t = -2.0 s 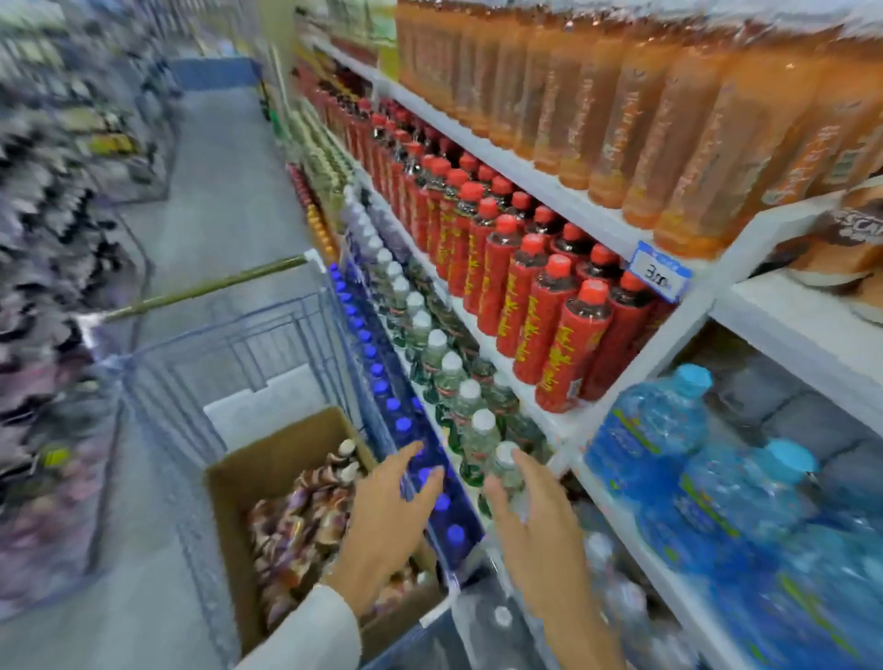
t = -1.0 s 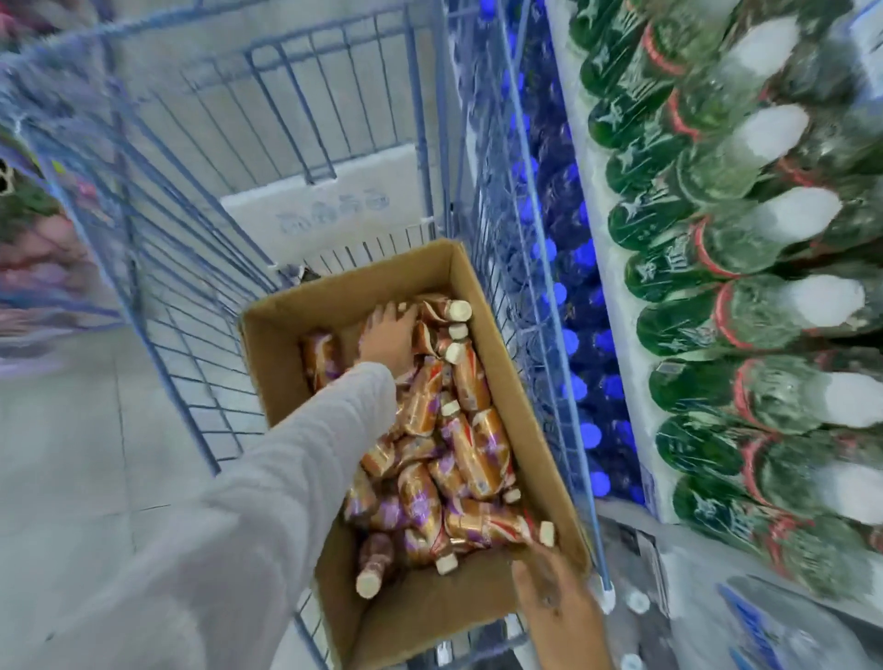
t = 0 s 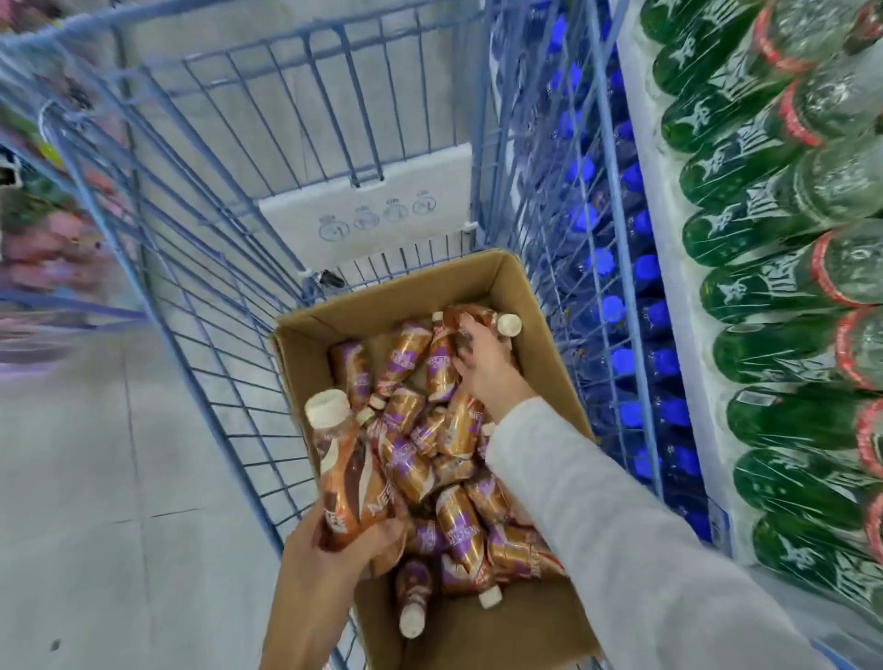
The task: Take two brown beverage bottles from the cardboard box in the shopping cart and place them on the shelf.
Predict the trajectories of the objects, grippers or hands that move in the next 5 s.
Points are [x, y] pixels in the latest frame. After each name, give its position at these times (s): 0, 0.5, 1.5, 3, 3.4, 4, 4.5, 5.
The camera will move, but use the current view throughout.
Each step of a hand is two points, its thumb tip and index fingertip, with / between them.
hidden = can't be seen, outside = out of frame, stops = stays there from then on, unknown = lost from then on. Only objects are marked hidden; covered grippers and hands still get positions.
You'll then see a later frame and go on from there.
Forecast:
brown Nescafe coffee bottle: [353, 477] [361, 516] hidden hidden hidden hidden hidden hidden
left hand: [413, 539]/[381, 499] [414, 564]/[385, 523] unknown
right hand: [457, 320]/[458, 323] [453, 315]/[470, 337] unknown

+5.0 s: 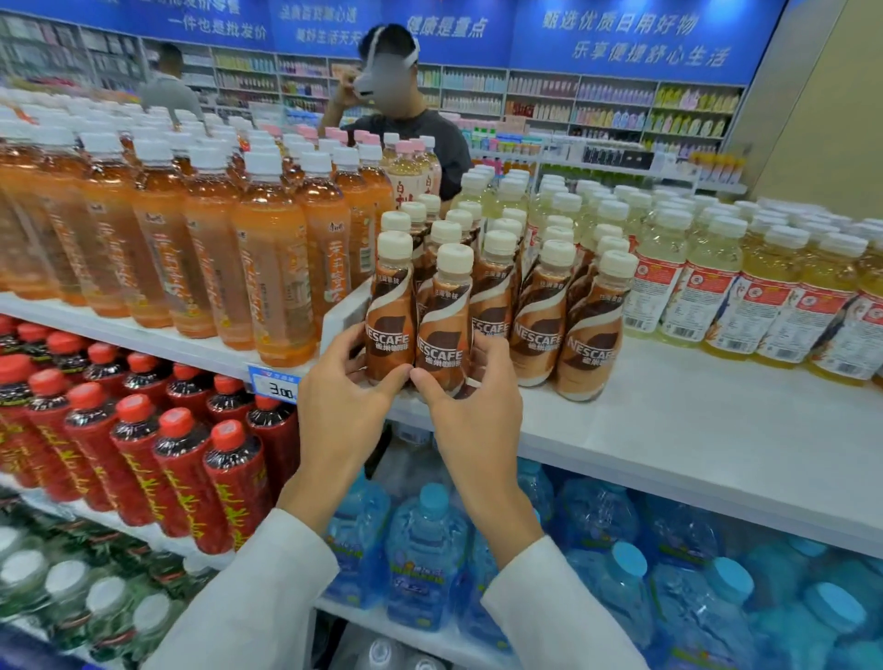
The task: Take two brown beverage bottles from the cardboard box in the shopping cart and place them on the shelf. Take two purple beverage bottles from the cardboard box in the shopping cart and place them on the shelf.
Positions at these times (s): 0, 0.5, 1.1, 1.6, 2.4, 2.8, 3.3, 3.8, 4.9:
brown Nescafe coffee bottle: [390, 311] [375, 303] [374, 304] stops
brown Nescafe coffee bottle: [444, 323] [429, 315] [426, 314] [424, 313] [417, 320] stops
left hand: [408, 365]/[371, 320] [391, 356]/[356, 329] [391, 357]/[353, 328] [387, 357]/[349, 334] [327, 462]/[296, 439] outside outside outside outside
right hand: [414, 365]/[459, 339] [397, 355]/[447, 327] [396, 353]/[445, 326] [393, 352]/[447, 324] [374, 472]/[390, 419] outside outside outside outside

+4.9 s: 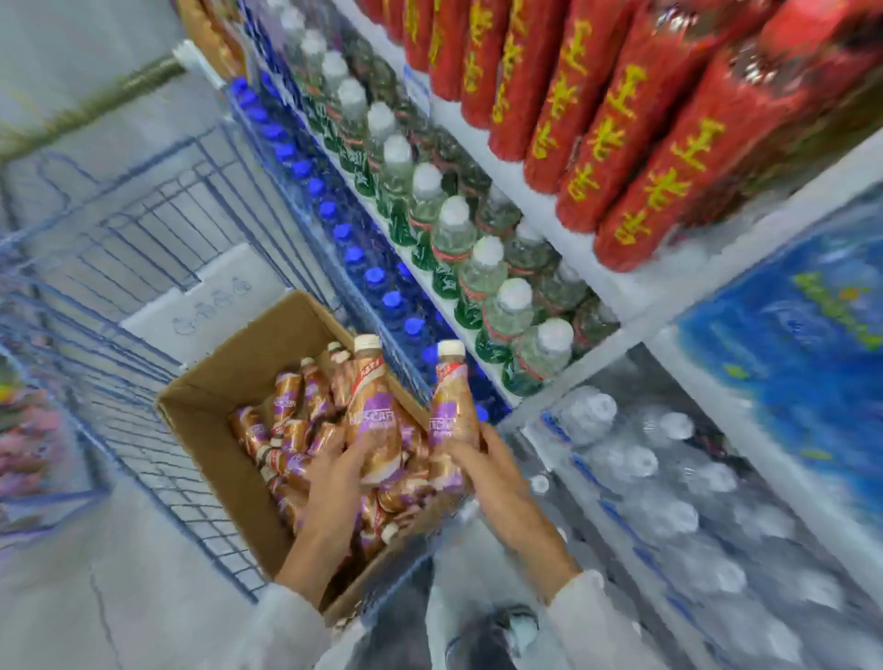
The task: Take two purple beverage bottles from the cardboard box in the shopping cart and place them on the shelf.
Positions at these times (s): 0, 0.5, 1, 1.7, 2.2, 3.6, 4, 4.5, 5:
purple-label Nescafe bottle: [373, 412] outside hidden hidden hidden hidden hidden hidden hidden
purple-label Nescafe bottle: [451, 417] outside hidden hidden hidden hidden hidden hidden hidden
left hand: [383, 435]/[390, 431] outside unknown
right hand: [445, 438]/[450, 429] outside unknown

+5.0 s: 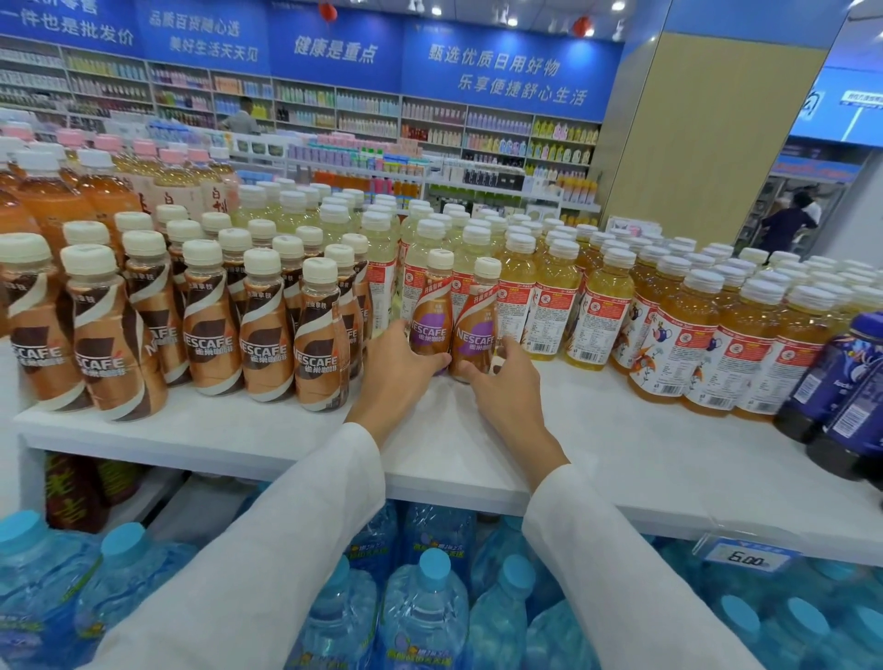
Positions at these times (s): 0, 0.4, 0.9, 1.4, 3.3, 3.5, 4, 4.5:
left hand: [454, 355]/[420, 321] [443, 388]/[405, 356] [150, 649]/[120, 597] outside unknown
right hand: [458, 358]/[490, 332] [466, 399]/[486, 367] [171, 663]/[203, 570] outside outside outside outside outside

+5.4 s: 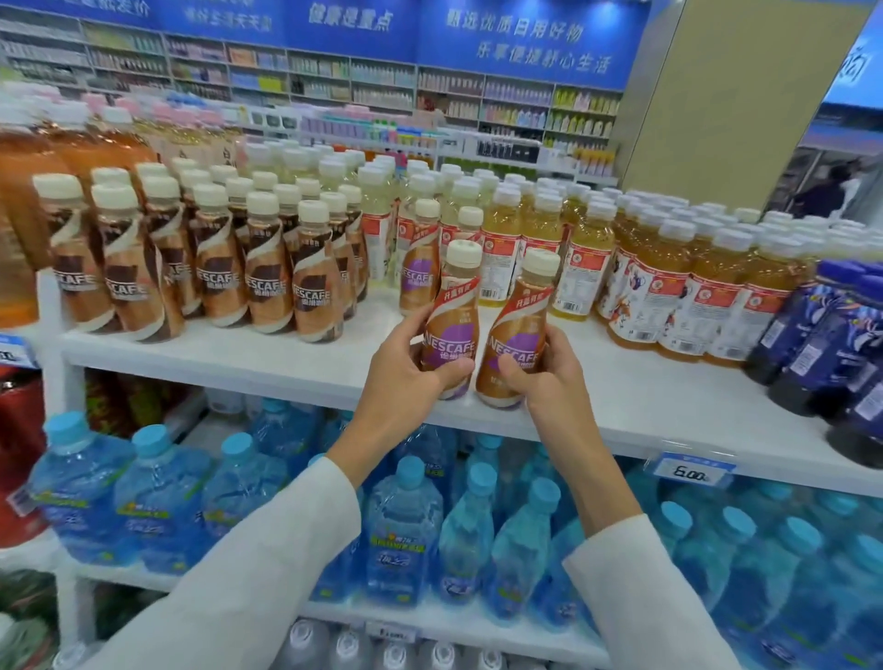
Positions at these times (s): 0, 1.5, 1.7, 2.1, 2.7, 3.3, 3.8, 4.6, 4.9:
purple-label Nescafe bottle: [451, 321] [481, 286] [488, 280] [498, 274] [504, 269] [504, 269] [505, 275] hidden hidden
purple-label Nescafe bottle: [516, 329] [527, 301] [531, 295] [541, 288] [545, 281] [544, 282] [546, 283] hidden hidden
left hand: [472, 361]/[447, 307] [496, 328]/[460, 290] [503, 318]/[470, 287] [508, 307]/[474, 285] [511, 305]/[480, 287] [512, 307]/[479, 288] [508, 339]/[477, 330] outside outside
right hand: [497, 359]/[516, 320] [500, 339]/[541, 312] [509, 331]/[548, 306] [516, 323]/[555, 299] [519, 317]/[557, 295] [520, 316]/[557, 295] [530, 350]/[551, 332] [106, 610]/[137, 543] outside

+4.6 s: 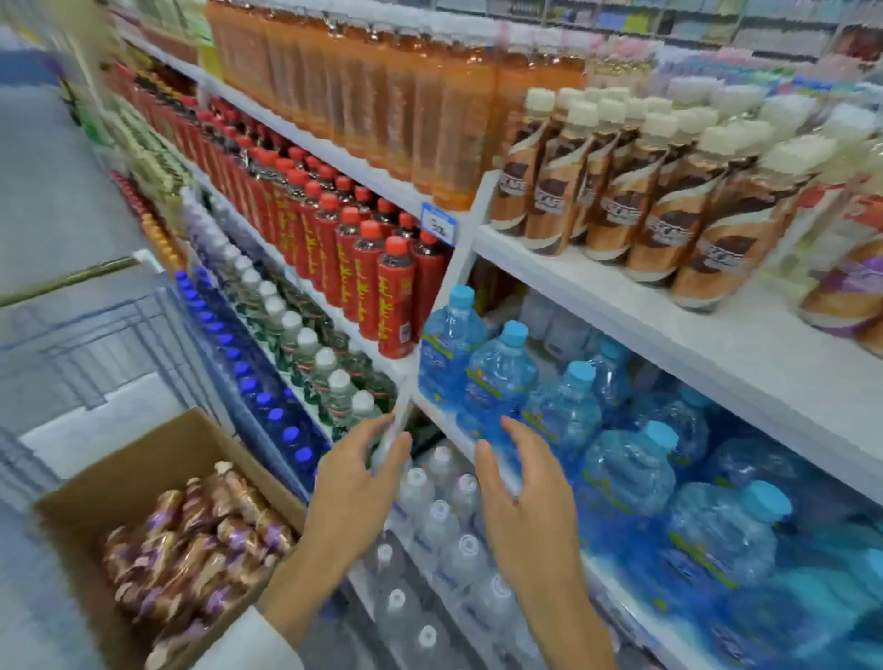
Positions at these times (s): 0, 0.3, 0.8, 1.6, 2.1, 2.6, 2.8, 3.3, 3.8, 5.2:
purple-label Nescafe bottle: hidden hidden [110, 564] [134, 580] [92, 581] [79, 627] [89, 603] [132, 475] [292, 406] outside
purple-label Nescafe bottle: hidden hidden [215, 595] [215, 595] [212, 595] [221, 613] [196, 580] [192, 452] [353, 418] outside
left hand: [408, 430]/[400, 410] [226, 473]/[221, 466] [133, 555]/[132, 570] [153, 558]/[151, 590] [92, 577]/[83, 587] [91, 628]/[81, 626] [96, 603]/[84, 601] [144, 469]/[141, 466] [304, 420]/[306, 402] outside
right hand: [480, 444]/[499, 408] [315, 459]/[333, 440] [225, 506]/[245, 499] [227, 531]/[230, 534] [219, 576]/[189, 574] [232, 601]/[184, 610] [187, 599]/[172, 576] [177, 450]/[184, 449] [328, 414]/[347, 407] outside

